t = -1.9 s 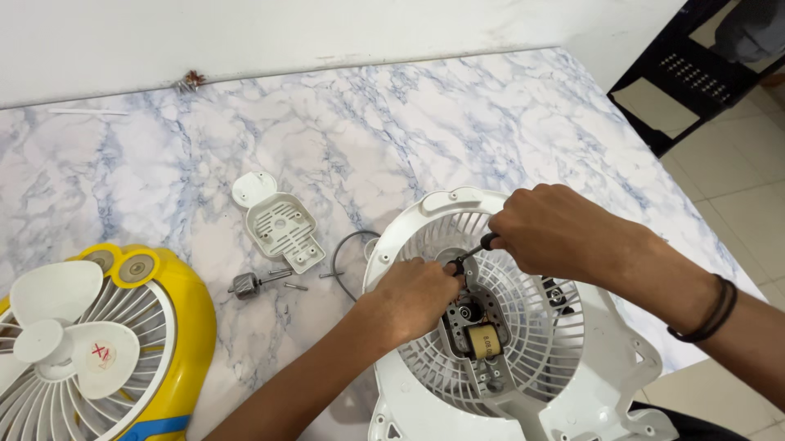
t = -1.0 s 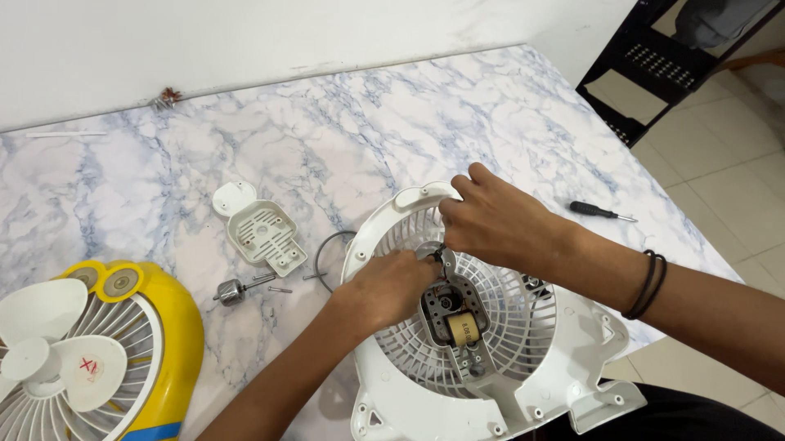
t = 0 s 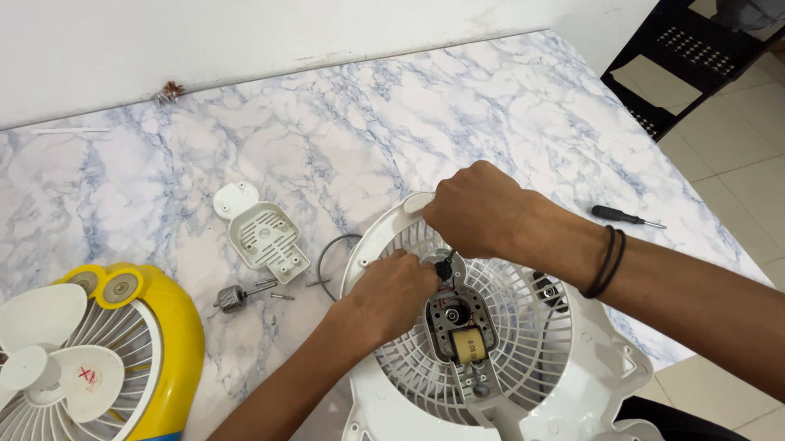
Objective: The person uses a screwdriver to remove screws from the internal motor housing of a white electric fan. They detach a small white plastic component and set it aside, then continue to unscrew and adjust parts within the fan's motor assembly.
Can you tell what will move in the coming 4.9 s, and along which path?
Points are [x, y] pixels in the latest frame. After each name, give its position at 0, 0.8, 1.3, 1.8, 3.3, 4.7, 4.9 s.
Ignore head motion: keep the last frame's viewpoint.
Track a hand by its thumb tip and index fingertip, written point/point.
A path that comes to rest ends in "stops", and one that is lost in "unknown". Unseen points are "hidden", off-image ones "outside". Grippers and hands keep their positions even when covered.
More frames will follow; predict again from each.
white fan housing with motor: [476, 328] [475, 331] [474, 331] [472, 338] [478, 349] [471, 340] [470, 340]
large black-handled screwdriver: [451, 255] hidden hidden [460, 258] [577, 280] stops
left hand: [409, 290]/[414, 290] [410, 288]/[413, 289] [408, 292]/[411, 291] [415, 305]/[421, 298] [471, 287]/[460, 291] [441, 287]/[470, 276] [439, 281]/[476, 267]
right hand: [467, 223]/[471, 230] [463, 250]/[472, 252] [471, 241]/[487, 253] [492, 236]/[495, 241] [575, 312]/[584, 275] [584, 317]/[584, 280] [584, 317]/[584, 280]

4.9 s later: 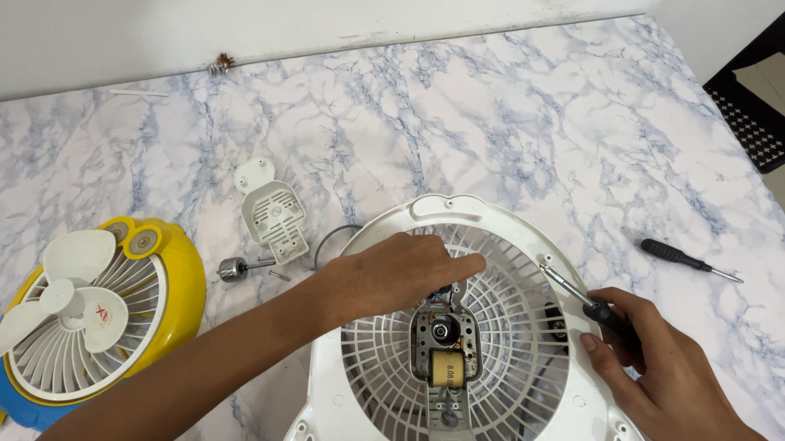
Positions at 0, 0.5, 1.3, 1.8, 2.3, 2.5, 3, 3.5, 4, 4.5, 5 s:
white fan housing with motor: [456, 341] [457, 341] [457, 340] [455, 338] [450, 322] [446, 320] [448, 318] [449, 318] [457, 323] [452, 333] [446, 332]
large black-handled screwdriver: [592, 306] [593, 307] [597, 306] [594, 305] [521, 275] [490, 264] [464, 260] [467, 261] [451, 266] [440, 267] [429, 268]
left hand: [433, 275]/[472, 268] [445, 276]/[457, 272] [439, 278]/[455, 276] [453, 267]/[457, 267] [439, 251]/[461, 193] [433, 239]/[456, 188] [429, 230]/[457, 192] [428, 230]/[456, 189] [423, 220]/[455, 182] [421, 215]/[458, 190] [420, 220]/[453, 185]
right hand: [591, 345]/[605, 304] [593, 343]/[603, 300] [596, 343]/[608, 303] [591, 342]/[611, 303] [551, 301]/[546, 270] [511, 281]/[499, 255] [486, 280]/[467, 256] [495, 281]/[468, 256] [454, 288]/[452, 262] [431, 276]/[449, 260] [431, 289]/[451, 265]

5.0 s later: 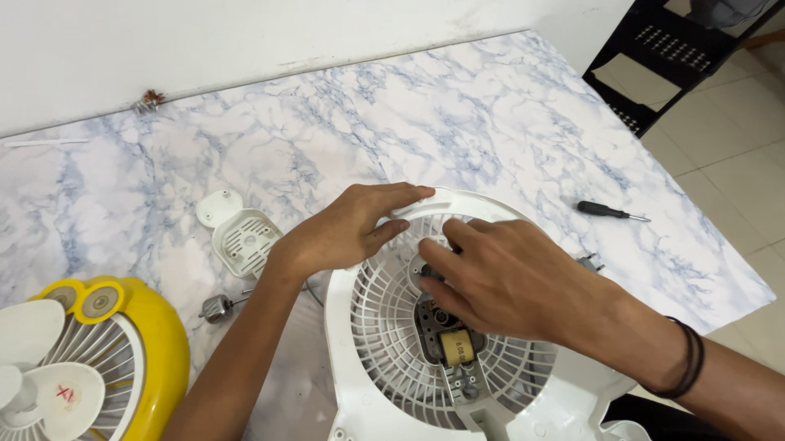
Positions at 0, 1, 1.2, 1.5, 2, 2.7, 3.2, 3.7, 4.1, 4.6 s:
white fan housing with motor: [456, 328] [465, 339] [470, 336] [482, 333] [478, 342] [479, 333] stops
large black-handled screwdriver: [429, 271] [452, 275] [453, 297] [449, 307] [407, 318] [435, 306] [431, 308] stops
left hand: [411, 227]/[433, 190] [395, 241]/[414, 186] [368, 265]/[382, 214] [363, 293]/[357, 235] [363, 301]/[354, 243] [381, 246]/[360, 242] [386, 235]/[368, 231] [388, 233]/[366, 231] [384, 229]/[365, 234] [380, 230]/[359, 231]
right hand: [436, 290]/[448, 264] [475, 289]/[449, 274] [486, 307]/[467, 294] [490, 311]/[470, 303] [444, 333]/[427, 305] [478, 302]/[475, 292] [478, 308]/[447, 287] [446, 306]/[454, 303] [465, 300]/[470, 295] [470, 314]/[474, 310]

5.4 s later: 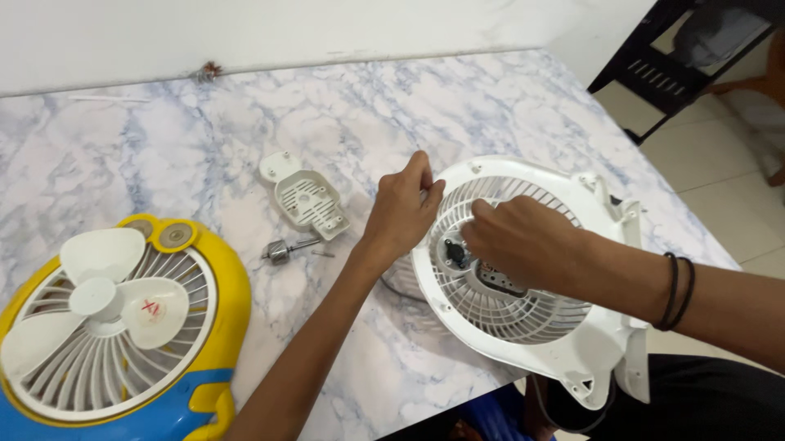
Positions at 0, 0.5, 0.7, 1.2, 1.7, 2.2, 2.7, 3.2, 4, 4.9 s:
large black-handled screwdriver: hidden hidden hidden hidden hidden hidden hidden [474, 255] [476, 253] [623, 176]
left hand: [444, 182]/[426, 183] [443, 184]/[425, 185] [444, 183]/[426, 185] [443, 185]/[428, 186] [443, 186]/[428, 184] [442, 185]/[428, 185] [442, 184]/[426, 185] [444, 186]/[429, 186] [444, 186]/[427, 185] [455, 213]/[449, 152]
right hand: [509, 249]/[498, 233] [504, 251]/[515, 252] [492, 251]/[503, 253] [507, 251]/[500, 241] [503, 249]/[520, 251] [497, 254]/[509, 254] [509, 249]/[494, 237] [510, 246]/[522, 249] [496, 250]/[502, 243] [607, 184]/[630, 170]

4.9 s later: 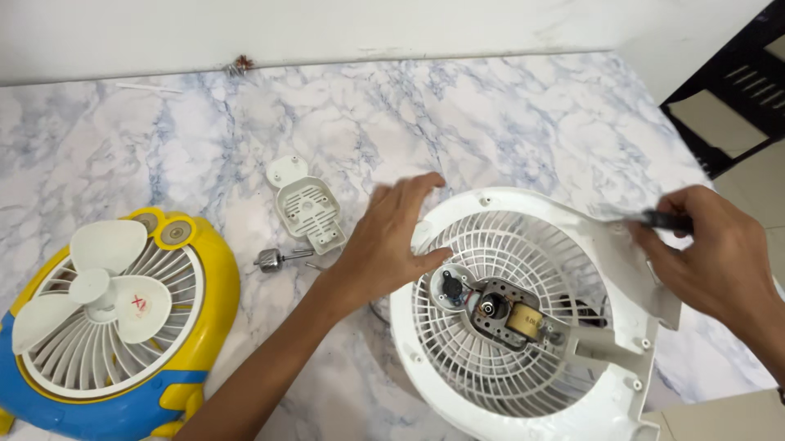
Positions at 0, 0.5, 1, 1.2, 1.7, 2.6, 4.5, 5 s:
white fan housing with motor: [520, 316] [517, 320] [519, 347] [529, 364] [539, 397] [535, 385] [531, 372] [531, 372]
large black-handled screwdriver: [655, 219] [640, 287] [627, 332] [633, 349] [652, 368] [746, 337] hidden hidden
metal rotor with shaft: [271, 260] [271, 260] [271, 260] [271, 260] [271, 260] [271, 260] [271, 308] outside
left hand: [445, 251]/[440, 188] [430, 304]/[436, 299] [433, 288]/[428, 294] [444, 304]/[461, 295] [505, 399]/[521, 357] [479, 332]/[492, 331] [303, 350]/[278, 319] outside/[303, 436]
right hand: [633, 227]/[665, 212] [640, 301]/[642, 280] [646, 351]/[643, 328] [642, 367]/[641, 338] [658, 393]/[659, 376] [740, 364]/[757, 353] unknown

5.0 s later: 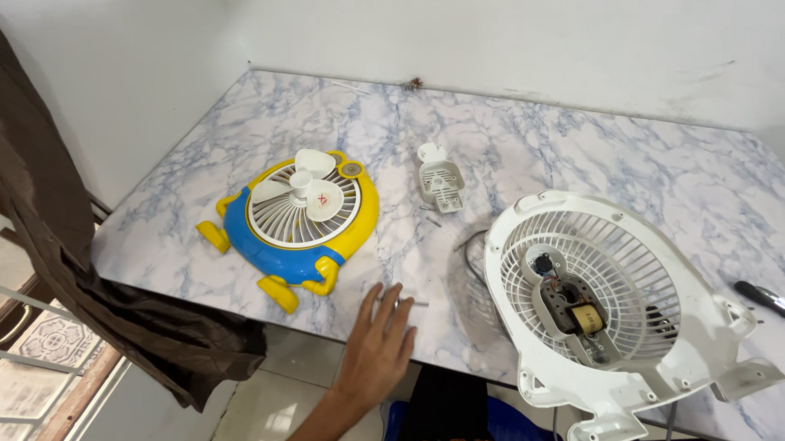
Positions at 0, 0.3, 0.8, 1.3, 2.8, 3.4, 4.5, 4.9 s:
large black-handled screwdriver: hidden hidden [784, 304] outside outside outside outside outside
metal rotor with shaft: [400, 301] [394, 269] [387, 227] [381, 231] [397, 229] stops
white vented motor cover: [439, 178] [439, 178] [439, 178] [439, 178] [461, 166] [458, 176] stops
left hand: [413, 327]/[408, 298] [436, 241]/[426, 210] [428, 272]/[419, 239] [418, 274]/[420, 253] [471, 204]/[482, 185] [463, 190]/[469, 168] [427, 153]/[438, 152] [444, 174]/[441, 144]

